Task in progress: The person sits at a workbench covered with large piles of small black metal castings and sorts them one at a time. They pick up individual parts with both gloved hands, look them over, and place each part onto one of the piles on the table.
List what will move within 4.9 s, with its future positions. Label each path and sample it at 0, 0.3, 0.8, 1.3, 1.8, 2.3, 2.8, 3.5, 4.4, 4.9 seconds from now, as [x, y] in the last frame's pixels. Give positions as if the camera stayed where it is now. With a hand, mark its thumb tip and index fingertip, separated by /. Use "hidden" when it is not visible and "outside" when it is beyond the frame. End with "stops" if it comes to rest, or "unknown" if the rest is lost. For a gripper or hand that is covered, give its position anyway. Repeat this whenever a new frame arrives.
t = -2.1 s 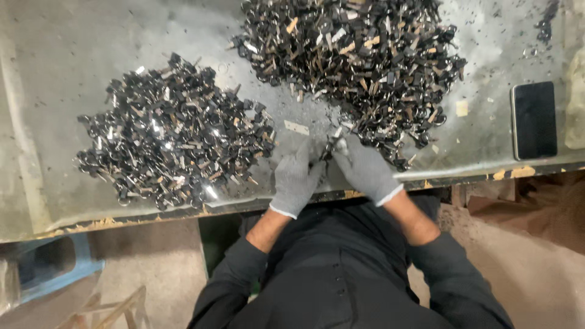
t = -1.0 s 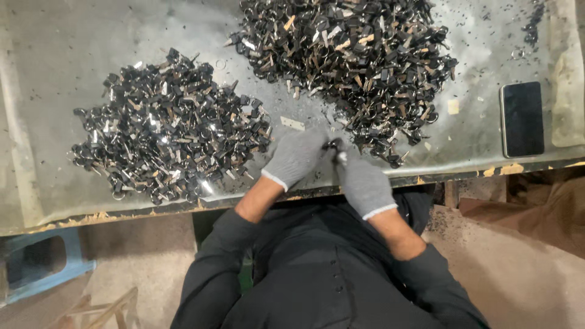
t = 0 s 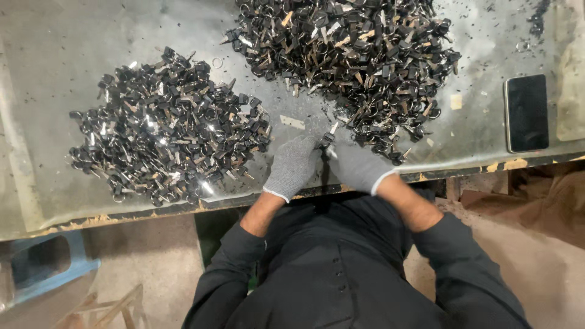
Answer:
small metal trimming tool: [331, 152] [328, 149] [341, 150] [330, 151] [328, 154] [329, 153] [330, 151] [337, 165] [336, 148] [333, 153]
left hand: [317, 152]/[317, 143] [316, 150]/[317, 142] [316, 151]/[316, 139] [319, 156]/[320, 147] [315, 159]/[323, 141] [316, 163]/[313, 160] [316, 160]/[305, 162] [333, 138]/[332, 121] [322, 153]/[324, 142] [319, 155]/[328, 136]
right hand: [332, 165]/[340, 160] [341, 153]/[343, 146] [336, 157]/[344, 148] [339, 155]/[344, 145] [331, 163]/[334, 149] [338, 161]/[340, 153] [333, 161]/[337, 143] [340, 172]/[349, 154] [336, 162]/[343, 150] [342, 161]/[343, 151]

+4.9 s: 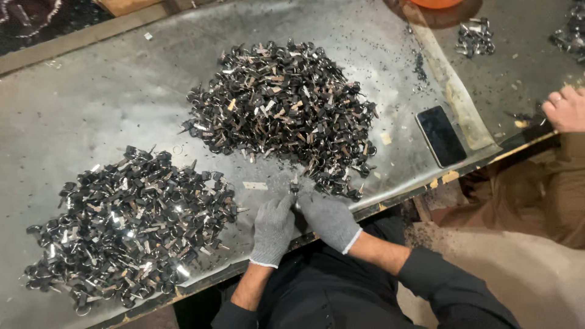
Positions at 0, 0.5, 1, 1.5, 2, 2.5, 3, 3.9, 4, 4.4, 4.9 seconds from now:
small metal trimming tool: [298, 205] [308, 206] [300, 205] [302, 225] [312, 203] [304, 205] [302, 212] [295, 205] [297, 209] [304, 206] [298, 208]
black-headed keys on a ring: [294, 187] [299, 201] [291, 194] [296, 197] [294, 197] [292, 198] [286, 200] [289, 197] [291, 197] [292, 196] [298, 196]
left hand: [286, 210]/[290, 191] [288, 212]/[285, 209] [290, 216]/[284, 217] [285, 203]/[294, 189] [291, 209]/[287, 192] [293, 212]/[287, 204] [288, 211]/[279, 201] [286, 215]/[287, 201] [284, 212]/[279, 189] [285, 212]/[284, 206] [286, 215]/[285, 205]
right hand: [308, 211]/[307, 201] [316, 216]/[315, 205] [302, 211]/[308, 205] [304, 232]/[307, 211] [311, 215]/[312, 198] [303, 216]/[303, 202] [299, 219]/[298, 198] [307, 214]/[305, 200] [304, 212]/[308, 204] [299, 216]/[303, 208] [306, 207]/[311, 204]

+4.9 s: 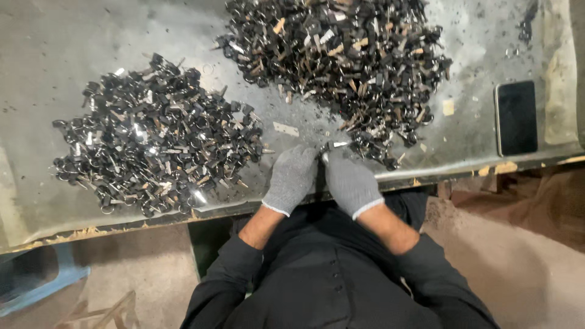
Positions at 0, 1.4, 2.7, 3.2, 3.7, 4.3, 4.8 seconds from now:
black-headed keys on a ring: [329, 146] [322, 142] [256, 142] hidden hidden hidden hidden
left hand: [312, 163]/[314, 152] [309, 160]/[306, 136] [261, 139]/[254, 127] [329, 127]/[336, 107] [314, 154]/[321, 143] [315, 157]/[319, 148] [311, 161]/[321, 143]
right hand: [334, 159]/[340, 157] [324, 155]/[333, 145] [326, 169]/[333, 155] [331, 177]/[336, 167] [327, 165]/[337, 158] [328, 165]/[333, 150] [337, 165]/[336, 150]

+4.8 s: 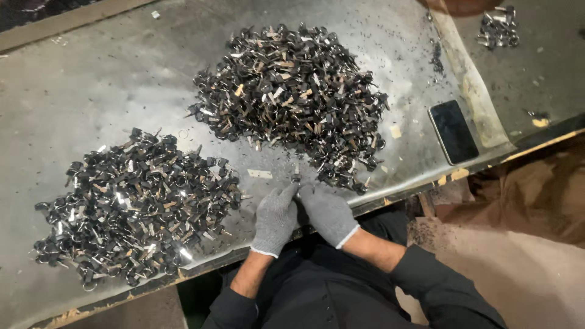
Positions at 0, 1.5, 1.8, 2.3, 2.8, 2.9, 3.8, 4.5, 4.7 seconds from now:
small metal trimming tool: [299, 195] [310, 194] [304, 196] [299, 197] [299, 193] [299, 193] [300, 195] [303, 198] [307, 204]
black-headed keys on a ring: [296, 179] [296, 187] [296, 188] [296, 189] [294, 185] [293, 185] [289, 186] [294, 191] [291, 191]
left hand: [289, 202]/[294, 184] [291, 201]/[287, 199] [288, 202]/[286, 194] [287, 199]/[291, 191] [287, 200]/[286, 195] [287, 199]/[288, 192] [287, 204]/[284, 195] [286, 198]/[287, 189] [287, 199]/[290, 181]
right hand: [313, 202]/[309, 188] [306, 204]/[307, 191] [302, 205]/[305, 185] [308, 203]/[308, 192] [305, 198]/[307, 184] [304, 202]/[309, 188] [298, 206]/[300, 192] [303, 206]/[309, 196] [309, 210]/[310, 192]

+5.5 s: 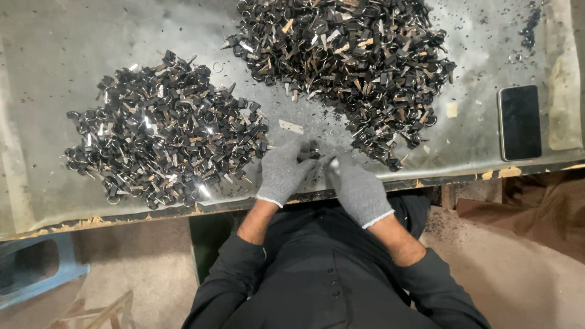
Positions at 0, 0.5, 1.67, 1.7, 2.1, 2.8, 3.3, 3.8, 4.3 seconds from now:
small metal trimming tool: [335, 165] [323, 160] [325, 157] [324, 157] [330, 155] [326, 163] [326, 168] [332, 173] [329, 178]
left hand: [315, 163]/[308, 148] [311, 164]/[315, 150] [313, 165]/[314, 156] [313, 166]/[314, 157] [309, 164]/[314, 152] [314, 168]/[309, 165] [313, 175]/[309, 176] [313, 171]/[306, 167] [301, 161]/[296, 160]
right hand: [333, 173]/[342, 164] [335, 166]/[335, 144] [335, 162]/[338, 153] [335, 163]/[337, 154] [325, 167]/[332, 158] [331, 170]/[336, 158] [321, 182]/[328, 172] [330, 179]/[333, 163] [327, 186]/[331, 169]

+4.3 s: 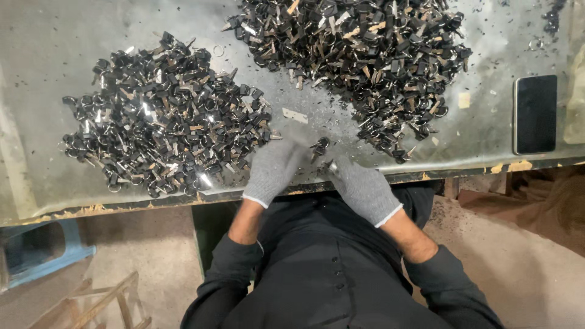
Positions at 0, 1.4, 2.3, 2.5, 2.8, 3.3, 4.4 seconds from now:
small metal trimming tool: [333, 167] [327, 144] [326, 142] [334, 150] [330, 149] [333, 144] [331, 144]
black-headed keys on a ring: [320, 146] hidden [276, 104] stops
left hand: [305, 150]/[299, 149] [303, 75]/[297, 60] [318, 149]/[317, 139] [320, 149]/[321, 139] [320, 153]/[322, 142] [313, 148]/[318, 137] [317, 155]/[312, 154]
right hand: [331, 176]/[335, 158] [326, 158]/[337, 138] [330, 149]/[336, 143] [334, 159]/[346, 146] [338, 154]/[344, 150] [337, 154]/[342, 154] [333, 155]/[342, 149]

